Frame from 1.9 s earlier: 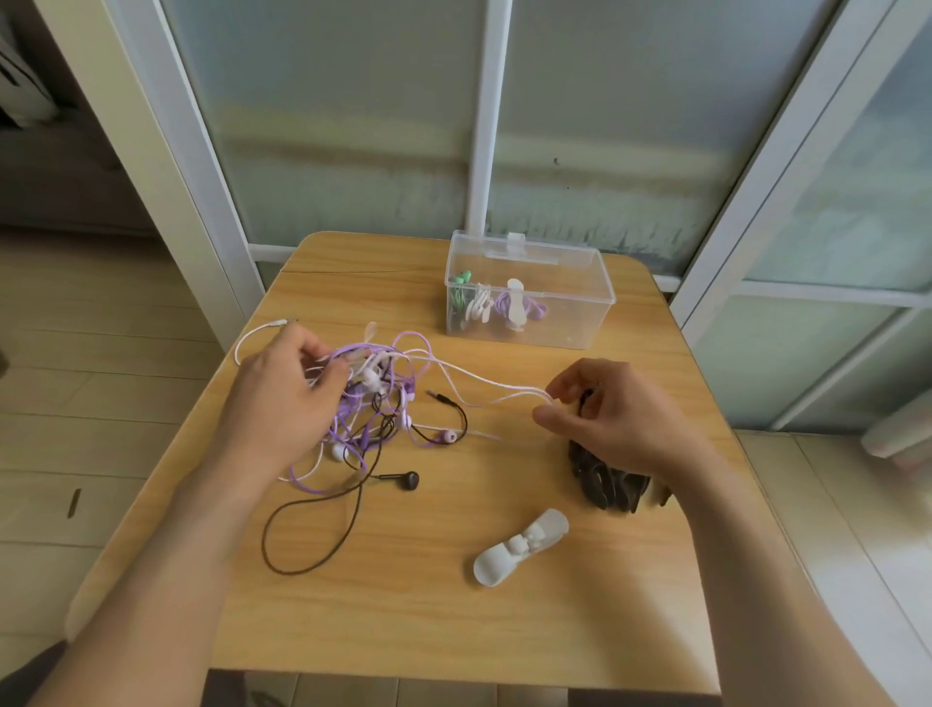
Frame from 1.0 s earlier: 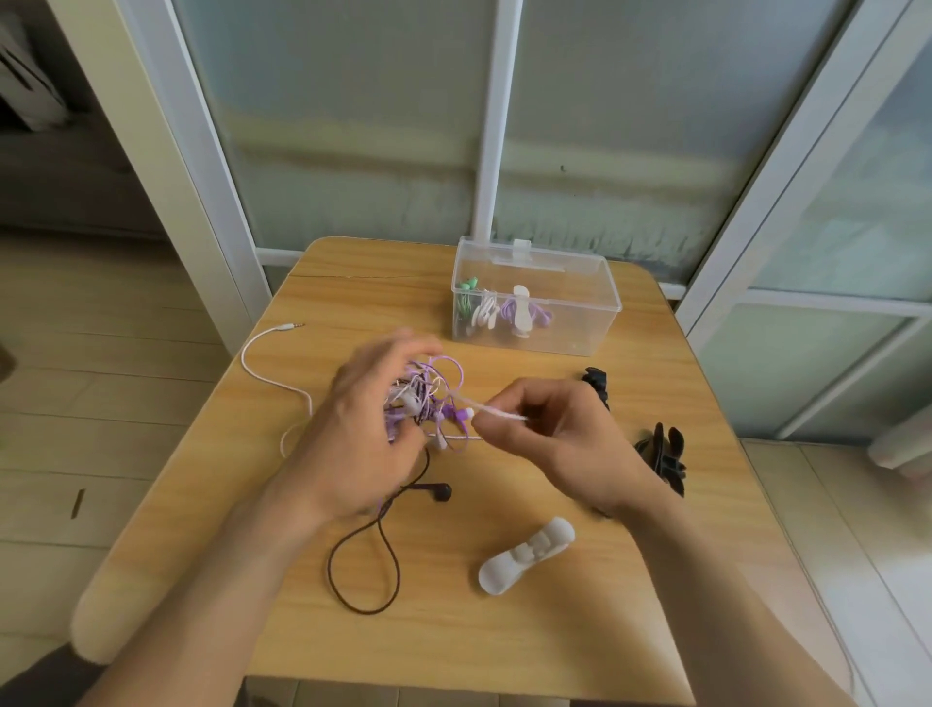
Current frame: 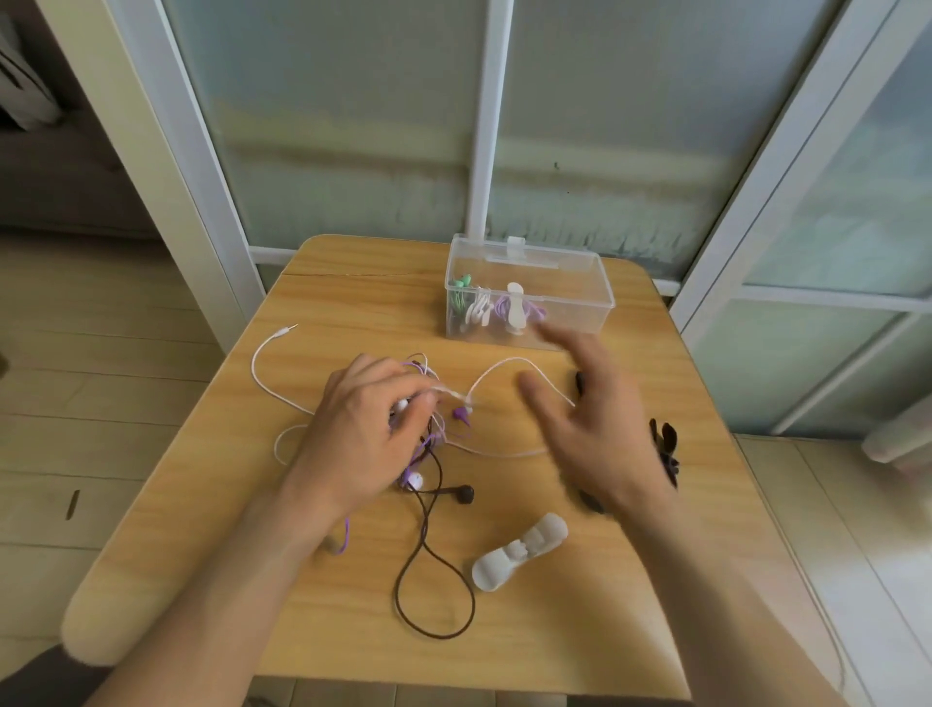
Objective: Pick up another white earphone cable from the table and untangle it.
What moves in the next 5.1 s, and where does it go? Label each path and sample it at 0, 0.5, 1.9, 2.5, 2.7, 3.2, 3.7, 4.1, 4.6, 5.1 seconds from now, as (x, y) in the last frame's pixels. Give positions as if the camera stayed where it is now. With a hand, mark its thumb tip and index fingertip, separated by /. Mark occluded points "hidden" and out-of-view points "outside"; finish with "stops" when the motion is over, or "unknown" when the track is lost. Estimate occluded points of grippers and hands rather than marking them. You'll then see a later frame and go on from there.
white earphone cable: (495, 366) (516, 351) (478, 396) (509, 365) (500, 382) (459, 400) (459, 409) (464, 397) (474, 404) (478, 408)
tangle of purple, black and white earphones: (419, 434) (414, 427) (418, 424) (428, 420) (434, 426) (447, 440) (436, 440) (447, 435) (437, 445) (440, 449)
left hand: (430, 392)/(444, 389) (413, 388)/(427, 367) (405, 382)/(427, 368) (418, 408)/(440, 373) (416, 419)/(449, 375) (465, 418)/(465, 380) (418, 396)/(427, 392) (444, 415)/(442, 385) (449, 396)/(453, 390) (439, 398)/(447, 398)
right hand: (519, 373)/(535, 319) (567, 328)/(559, 343) (498, 409)/(477, 384) (543, 345)/(545, 349) (544, 364)/(542, 353) (473, 400)/(469, 402) (451, 414)/(471, 426) (479, 389)/(485, 402) (474, 407)/(470, 412) (478, 417)/(475, 422)

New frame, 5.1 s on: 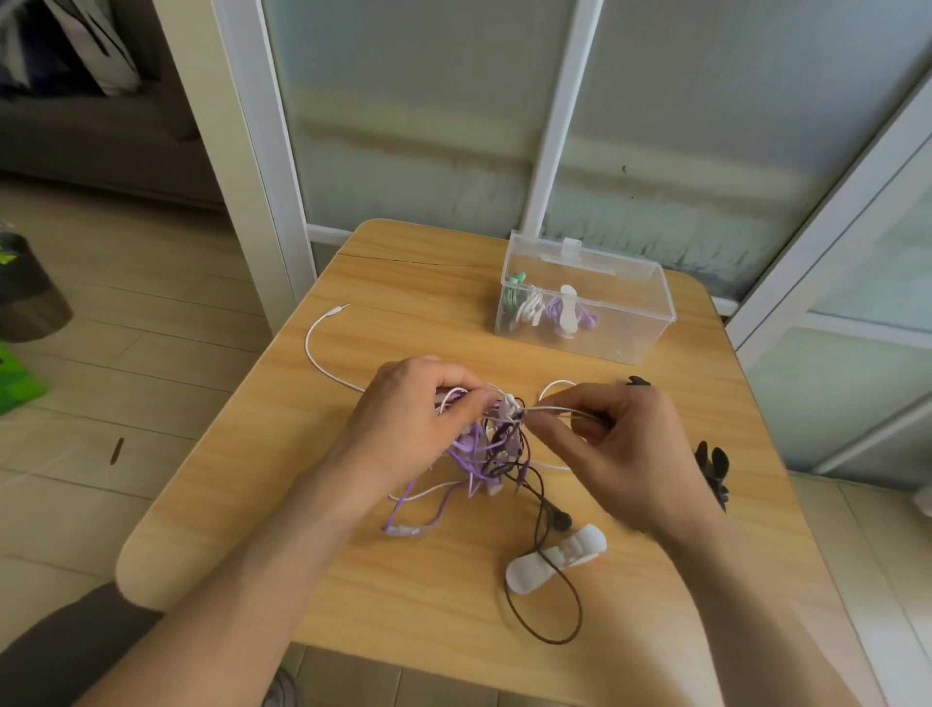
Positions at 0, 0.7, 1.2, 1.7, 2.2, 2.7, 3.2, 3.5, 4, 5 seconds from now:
white earphone cable: (532, 408) (547, 418) (558, 392) (521, 430) (544, 422) (566, 417) (565, 431) (560, 439) (599, 459) (560, 439)
tangle of purple, black and white earphones: (488, 445) (492, 459) (505, 413) (466, 446) (484, 459) (489, 465) (487, 479) (483, 482) (486, 480) (442, 348)
white cable organizer: (555, 558) (555, 558) (555, 558) (555, 558) (555, 558) (555, 558) (555, 558) (555, 558) (555, 558) (496, 453)
left hand: (491, 393)/(500, 394) (520, 428)/(521, 418) (480, 356)/(482, 355) (456, 406)/(459, 400) (522, 423)/(533, 401) (503, 396)/(516, 382) (522, 412)/(526, 422) (509, 402)/(516, 429) (496, 392)/(489, 412) (415, 306)/(413, 275)
right hand: (531, 417)/(528, 422) (567, 375)/(563, 390) (589, 369)/(586, 380) (530, 402)/(524, 412) (550, 384)/(544, 394) (595, 358)/(582, 373) (578, 362)/(575, 384) (521, 410)/(521, 426) (621, 344)/(615, 366) (569, 433)/(549, 439)

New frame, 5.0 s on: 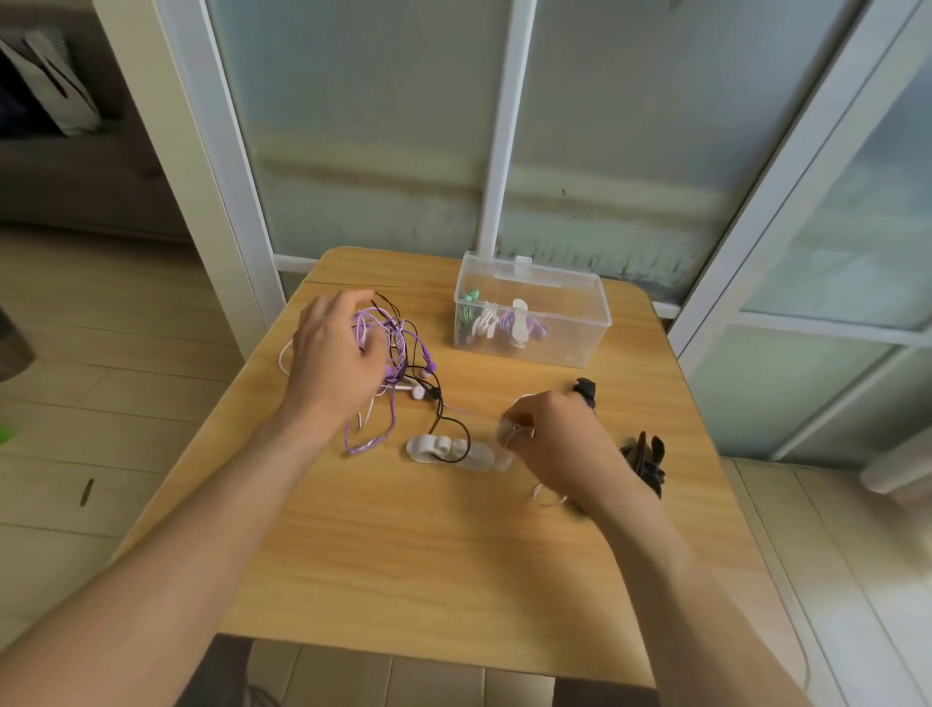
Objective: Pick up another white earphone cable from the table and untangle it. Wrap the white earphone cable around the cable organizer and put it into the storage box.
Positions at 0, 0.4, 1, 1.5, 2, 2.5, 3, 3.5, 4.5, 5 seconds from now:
white earphone cable: (513, 437) (496, 270) (460, 238) (474, 442) (455, 447) (447, 462) (449, 494) (447, 516) (451, 504) (440, 460)
left hand: (373, 325)/(371, 298) (460, 346)/(458, 372) (422, 133)/(444, 178) (475, 464)/(466, 406) (436, 399)/(444, 410) (446, 445)/(489, 424) (459, 469)/(457, 457) (453, 485)/(459, 489) (466, 471)/(473, 464) (397, 387)/(389, 447)
right hand: (520, 431)/(502, 438) (553, 161)/(538, 169) (497, 277)/(488, 281) (472, 400)/(455, 399) (531, 415)/(517, 401) (457, 424)/(452, 419) (460, 450)/(468, 458) (471, 493)/(471, 492) (479, 466)/(484, 461) (533, 427)/(540, 415)

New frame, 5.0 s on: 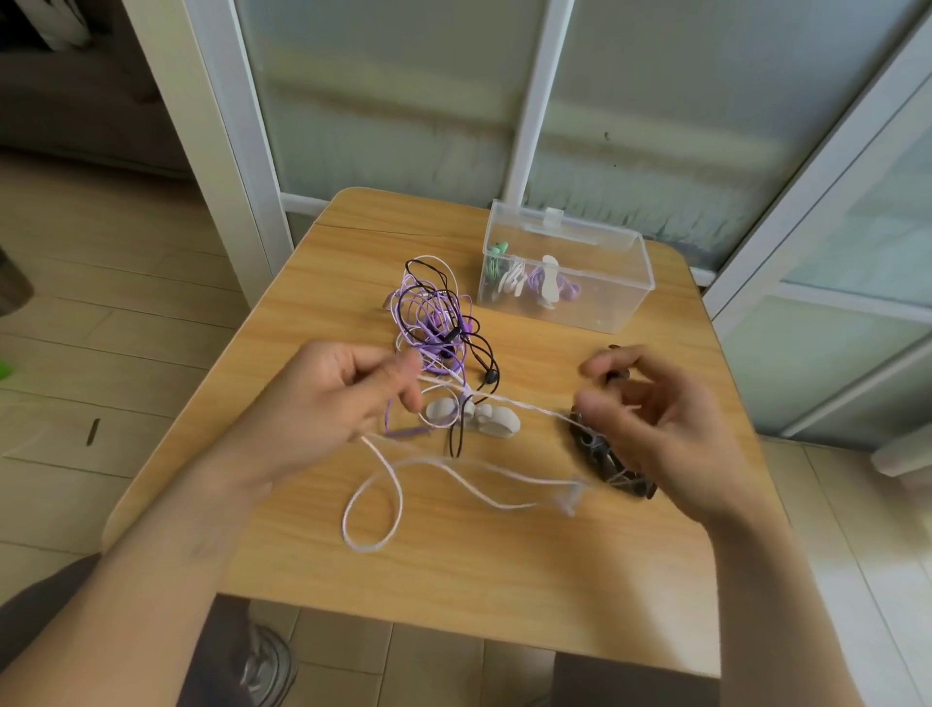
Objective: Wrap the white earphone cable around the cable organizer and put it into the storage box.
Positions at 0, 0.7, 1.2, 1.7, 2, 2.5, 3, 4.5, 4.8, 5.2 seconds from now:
white earphone cable: (473, 430) (508, 431) (531, 347) (469, 428) (532, 399) (541, 399) (583, 406) (569, 423) (572, 402) (554, 464)
left hand: (430, 346)/(418, 412) (434, 391)/(437, 428) (430, 402)/(409, 450) (456, 422)/(456, 464) (435, 411)/(431, 450) (473, 421)/(465, 468) (473, 455)/(460, 497) (481, 444)/(478, 488) (427, 352)/(417, 415) (441, 371)/(460, 352)
right hand: (581, 399)/(583, 385) (657, 353)/(663, 337) (681, 326)/(657, 342) (471, 428)/(449, 419) (665, 349)/(653, 335) (470, 435)/(481, 455) (691, 348)/(682, 362) (503, 439)/(518, 442) (495, 424)/(495, 452) (429, 474)/(425, 481)

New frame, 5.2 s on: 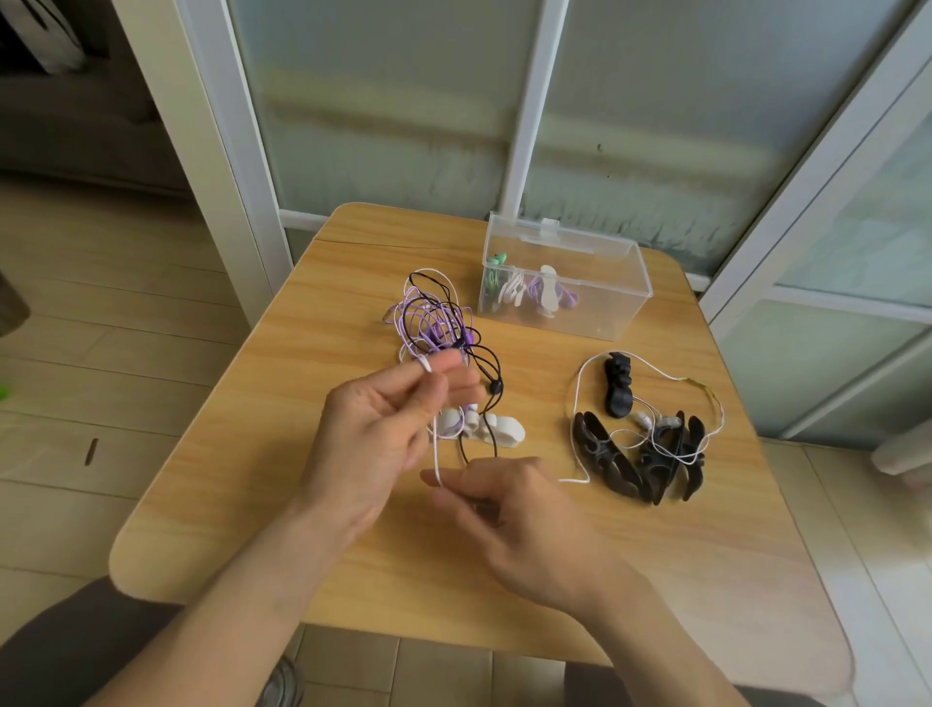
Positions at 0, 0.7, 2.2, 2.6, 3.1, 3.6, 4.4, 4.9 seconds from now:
white earphone cable: (561, 474) (485, 419) (499, 435) (491, 469) (504, 440) (454, 420) (432, 400) (520, 424)
black cable organizer: (617, 383) (617, 383) (617, 383) (617, 383) (617, 383) (608, 389) (610, 399) (592, 386)
left hand: (446, 384)/(464, 364) (405, 358)/(439, 377) (481, 432)/(500, 464) (499, 462)/(489, 507) (489, 467)/(503, 481) (476, 400)/(485, 396) (419, 368)/(432, 340) (470, 426)/(425, 455)
right hand: (436, 486)/(432, 494) (498, 436)/(497, 451) (493, 438)/(485, 433) (478, 474)/(465, 466) (518, 450)/(511, 466) (437, 482)/(447, 500) (456, 475)/(441, 452) (553, 426)/(560, 413)

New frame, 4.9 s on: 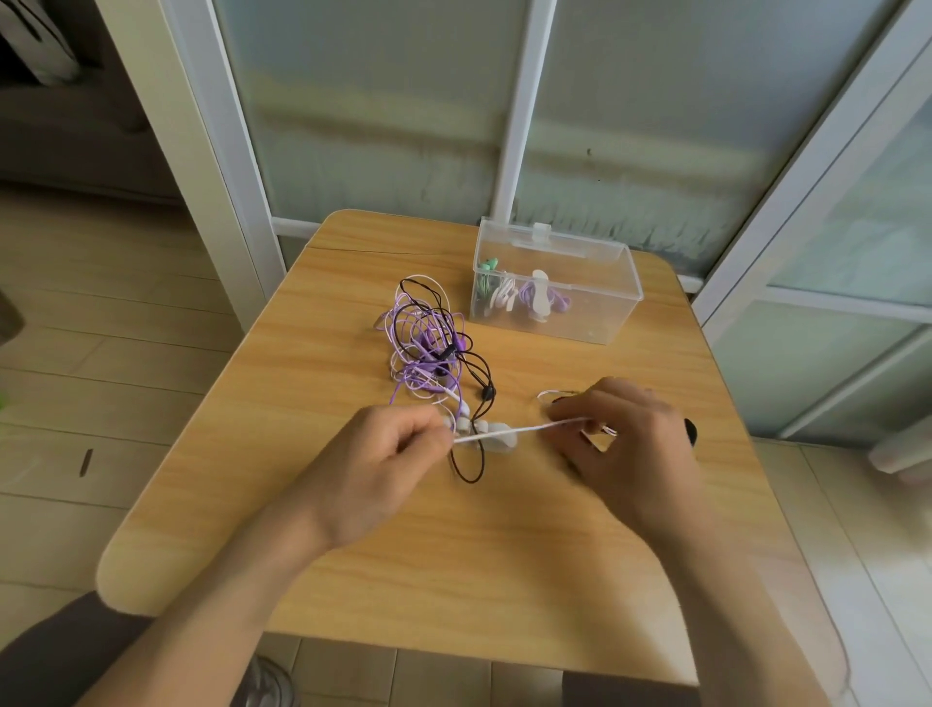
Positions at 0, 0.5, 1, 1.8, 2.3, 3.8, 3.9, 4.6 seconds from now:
white earphone cable: (510, 430) (496, 347) (484, 298) (551, 355) (571, 387) (426, 391) (430, 389) (434, 387)
black cable organizer: (578, 392) (563, 381) (601, 434) stops
left hand: (458, 433)/(414, 463) (400, 373)/(372, 408) (333, 337)/(322, 377) (374, 376)/(350, 401) (398, 381)/(383, 413) (428, 394)/(439, 372) (430, 400)/(447, 393) (384, 330)/(416, 344)
right hand: (544, 431)/(551, 418) (575, 323)/(597, 316) (612, 263)/(630, 271) (732, 352)/(721, 339) (735, 390)/(755, 362) (432, 463)/(425, 445) (440, 465)/(436, 466) (457, 428)/(448, 420)

